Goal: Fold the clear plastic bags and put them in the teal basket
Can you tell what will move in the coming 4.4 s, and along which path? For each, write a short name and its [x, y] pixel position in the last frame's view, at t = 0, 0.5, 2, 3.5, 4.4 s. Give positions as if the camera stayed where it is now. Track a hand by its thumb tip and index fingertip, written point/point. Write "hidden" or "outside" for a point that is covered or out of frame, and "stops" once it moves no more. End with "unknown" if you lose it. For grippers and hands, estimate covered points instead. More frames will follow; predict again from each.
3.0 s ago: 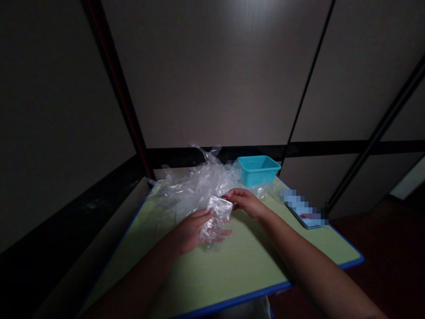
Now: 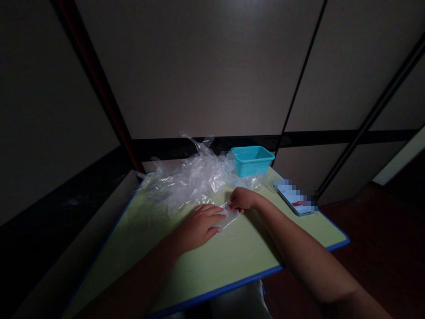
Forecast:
left hand: [220, 231]/[229, 219] [221, 228]/[224, 226] [222, 230]/[227, 227] [221, 232]/[226, 231] [219, 230]/[220, 230]
right hand: [230, 209]/[236, 211] [229, 209]/[236, 211] [221, 202]/[228, 203] [215, 210]/[223, 213] [214, 200]/[223, 214]

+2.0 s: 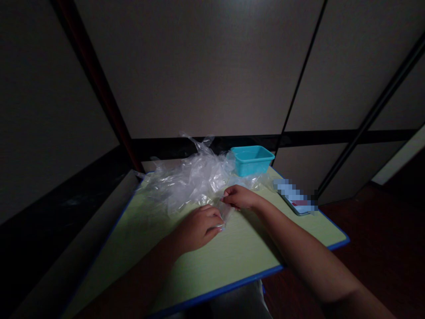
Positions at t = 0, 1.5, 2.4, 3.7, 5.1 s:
clear plastic bag: [223, 213] [223, 215] [219, 217] [209, 222] [207, 226]
left hand: [222, 229]/[227, 227] [221, 232]/[226, 230] [219, 230]/[220, 229] [205, 217]/[205, 212] [206, 216]/[206, 212]
right hand: [221, 202]/[228, 203] [215, 209]/[223, 213] [214, 200]/[223, 214] [218, 229]/[220, 221] [217, 237]/[210, 226]

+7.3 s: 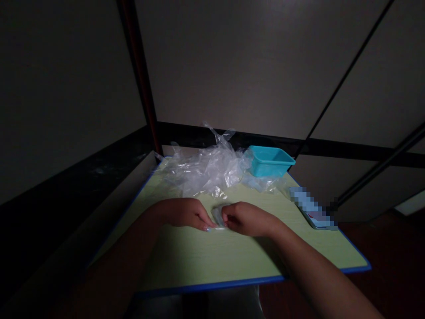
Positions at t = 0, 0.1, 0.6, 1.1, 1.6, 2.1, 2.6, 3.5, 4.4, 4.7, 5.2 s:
clear plastic bag: [218, 217] [218, 217] [217, 217] [218, 216] [217, 215] [218, 218] [220, 219] [225, 218] stops
left hand: [207, 230]/[218, 228] [207, 233]/[218, 230] [209, 233]/[217, 232] [208, 233]/[218, 232] [207, 235]/[217, 233] [218, 207]/[219, 208] [220, 219]/[221, 213] [217, 229]/[220, 210] [216, 230]/[219, 205] [225, 219]/[221, 209] [222, 225]/[220, 209]
right hand: [229, 224]/[227, 227] [229, 224]/[228, 226] [225, 225]/[225, 226] [223, 225]/[222, 226] [224, 225]/[222, 226] [224, 231]/[220, 228] [229, 228]/[221, 230] [232, 227]/[233, 216] [232, 184]/[224, 198] [232, 184]/[225, 200] [240, 180]/[232, 190]

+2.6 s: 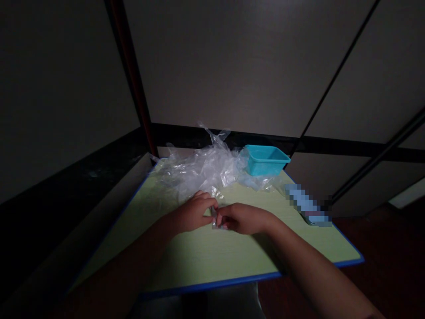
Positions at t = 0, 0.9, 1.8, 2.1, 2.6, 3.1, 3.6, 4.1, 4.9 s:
clear plastic bag: [216, 219] [221, 218] stops
left hand: [216, 219]/[218, 213] [214, 229]/[216, 210] [213, 230]/[215, 205] [221, 219]/[218, 209] [219, 225]/[216, 209] [219, 227]/[216, 209] [219, 226]/[226, 204] [220, 226]/[224, 210] [219, 226]/[222, 213]
right hand: [225, 228]/[218, 230] [229, 226]/[229, 215] [228, 184]/[219, 198] [227, 184]/[220, 200] [236, 180]/[227, 190] [231, 181]/[231, 193] [230, 187]/[230, 196] [229, 197]/[229, 207] [230, 212]/[229, 215]

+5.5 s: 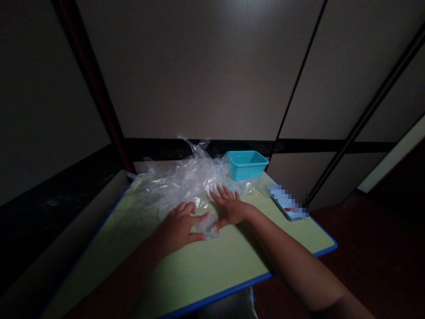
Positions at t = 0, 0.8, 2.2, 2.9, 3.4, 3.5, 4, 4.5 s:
left hand: [204, 239]/[211, 215] [204, 239]/[211, 214] [204, 240]/[210, 215] [203, 240]/[211, 215] [203, 240]/[211, 214] [203, 239]/[211, 214] [197, 227]/[203, 212] [187, 217]/[200, 211]
right hand: [215, 233]/[210, 192] [212, 224]/[212, 192] [216, 241]/[207, 197] [213, 228]/[211, 194] [213, 217]/[211, 192] [214, 216]/[211, 193] [215, 209]/[210, 194] [208, 219]/[202, 213]

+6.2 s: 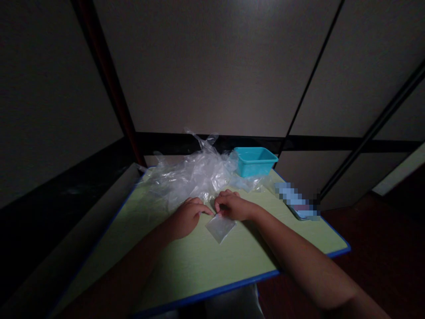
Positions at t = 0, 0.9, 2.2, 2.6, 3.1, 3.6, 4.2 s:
left hand: [196, 214]/[213, 216] [216, 223]/[214, 221] [215, 243]/[210, 219] [216, 243]/[209, 220] stops

